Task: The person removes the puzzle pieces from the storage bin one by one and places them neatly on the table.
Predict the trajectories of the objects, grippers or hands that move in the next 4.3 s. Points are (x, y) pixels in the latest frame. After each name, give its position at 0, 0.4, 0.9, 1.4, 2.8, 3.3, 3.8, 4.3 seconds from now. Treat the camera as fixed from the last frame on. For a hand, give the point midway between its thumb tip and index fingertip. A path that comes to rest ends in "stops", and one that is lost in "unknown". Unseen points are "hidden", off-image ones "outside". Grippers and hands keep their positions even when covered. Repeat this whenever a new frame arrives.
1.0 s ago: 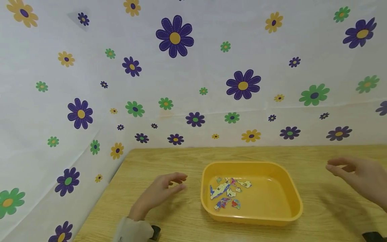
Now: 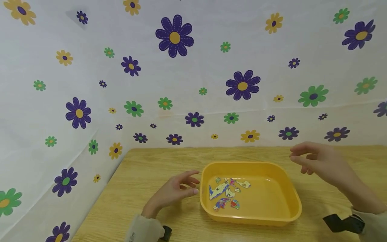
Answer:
right hand: (287, 154) (276, 153) (261, 149) (253, 151) (243, 172) (243, 178) stops

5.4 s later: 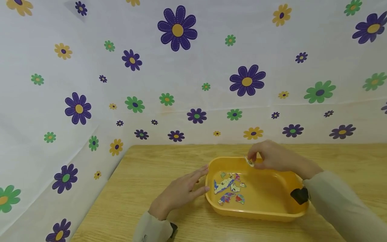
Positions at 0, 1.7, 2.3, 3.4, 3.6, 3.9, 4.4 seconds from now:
cream puzzle piece with a narrow tip: (250, 162) (311, 158) (315, 174) stops
right hand: (249, 164) (307, 161) (315, 169) (295, 152) (288, 151) (277, 154) (266, 158)

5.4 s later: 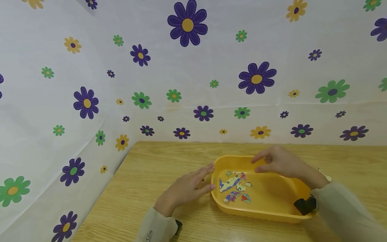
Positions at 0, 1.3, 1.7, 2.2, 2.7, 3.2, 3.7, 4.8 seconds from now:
tiny white puzzle piece: (249, 184) (249, 184) (249, 184) (248, 184) (249, 175) (255, 165) (269, 157) (309, 163)
right hand: (251, 165) (248, 182) (247, 184) (247, 185) (248, 175) (254, 165) (267, 158) (306, 163)

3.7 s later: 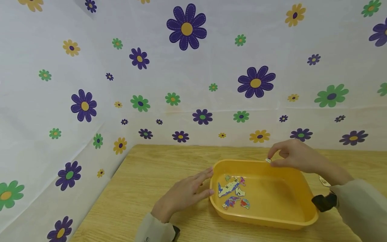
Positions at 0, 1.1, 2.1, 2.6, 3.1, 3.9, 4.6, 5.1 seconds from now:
tiny white puzzle piece: (268, 161) (308, 167) (329, 175) (331, 179) stops
right hand: (267, 162) (306, 167) (326, 175) (329, 179) (330, 174) (313, 156) (291, 152) (278, 150)

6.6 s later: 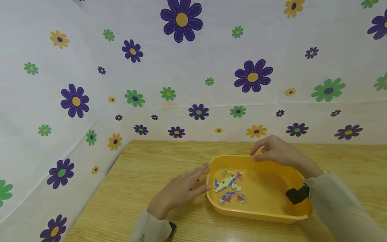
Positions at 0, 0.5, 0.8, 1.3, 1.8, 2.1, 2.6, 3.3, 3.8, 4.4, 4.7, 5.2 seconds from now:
small pink puzzle piece: (239, 176) (239, 176) (239, 176) (239, 176) (239, 176) (239, 176) (239, 178) (239, 177) (240, 178) (240, 176) (241, 167) (246, 159)
right hand: (249, 157) (244, 166) (242, 170) (240, 175) (239, 178) (238, 178) (237, 178) (237, 178) (238, 178) (238, 176) (241, 168) (246, 160)

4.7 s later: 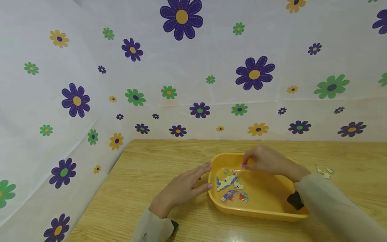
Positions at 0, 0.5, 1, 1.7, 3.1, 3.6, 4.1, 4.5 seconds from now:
small pink puzzle piece: (243, 165) (247, 157) (257, 151) (276, 147) (316, 156) (320, 160) (324, 163) (326, 165)
right hand: (243, 166) (247, 158) (256, 152) (274, 148) (314, 156) (318, 160) (322, 163) (321, 156)

